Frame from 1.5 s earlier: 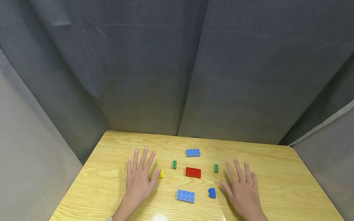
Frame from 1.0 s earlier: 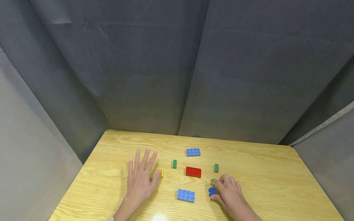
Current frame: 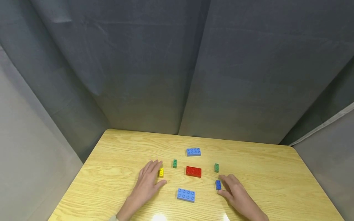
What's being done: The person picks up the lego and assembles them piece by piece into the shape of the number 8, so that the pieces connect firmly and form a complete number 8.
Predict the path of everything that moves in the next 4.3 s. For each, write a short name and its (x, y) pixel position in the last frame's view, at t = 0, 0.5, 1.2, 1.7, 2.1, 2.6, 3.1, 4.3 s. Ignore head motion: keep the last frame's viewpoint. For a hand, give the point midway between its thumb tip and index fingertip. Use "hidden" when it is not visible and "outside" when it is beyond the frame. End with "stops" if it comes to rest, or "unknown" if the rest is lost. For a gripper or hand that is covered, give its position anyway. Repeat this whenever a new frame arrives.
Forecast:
small yellow lego brick: (161, 173) (161, 173) (161, 173) (162, 175) (162, 174) (163, 176) (164, 177) (168, 180)
left hand: (170, 170) (170, 172) (170, 173) (170, 174) (170, 174) (171, 176) (171, 176) (175, 180)
right hand: (221, 181) (206, 189) (196, 193) stops

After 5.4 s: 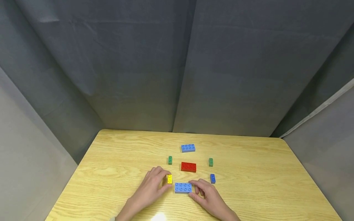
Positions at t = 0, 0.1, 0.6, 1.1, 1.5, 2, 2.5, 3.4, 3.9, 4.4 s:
small yellow lego brick: (170, 179) (170, 179) (173, 182) (173, 183) (174, 183) (174, 183) (177, 184) stops
left hand: (177, 178) (177, 179) (179, 181) (181, 183) (181, 183) (181, 182) (183, 184) stops

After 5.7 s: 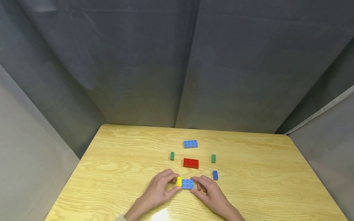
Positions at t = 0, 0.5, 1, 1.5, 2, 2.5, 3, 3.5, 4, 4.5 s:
right hand: (195, 183) (195, 183) (196, 182) (206, 177) (214, 173) (217, 173) (218, 173) (217, 174) (215, 175) (212, 175)

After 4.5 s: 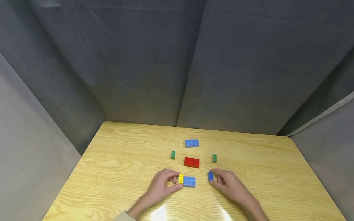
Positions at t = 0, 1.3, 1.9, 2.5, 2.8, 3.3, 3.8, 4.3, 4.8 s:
small dark blue lego brick: (211, 176) (203, 179) (199, 180) stops
right hand: (213, 175) (205, 178) (201, 179) stops

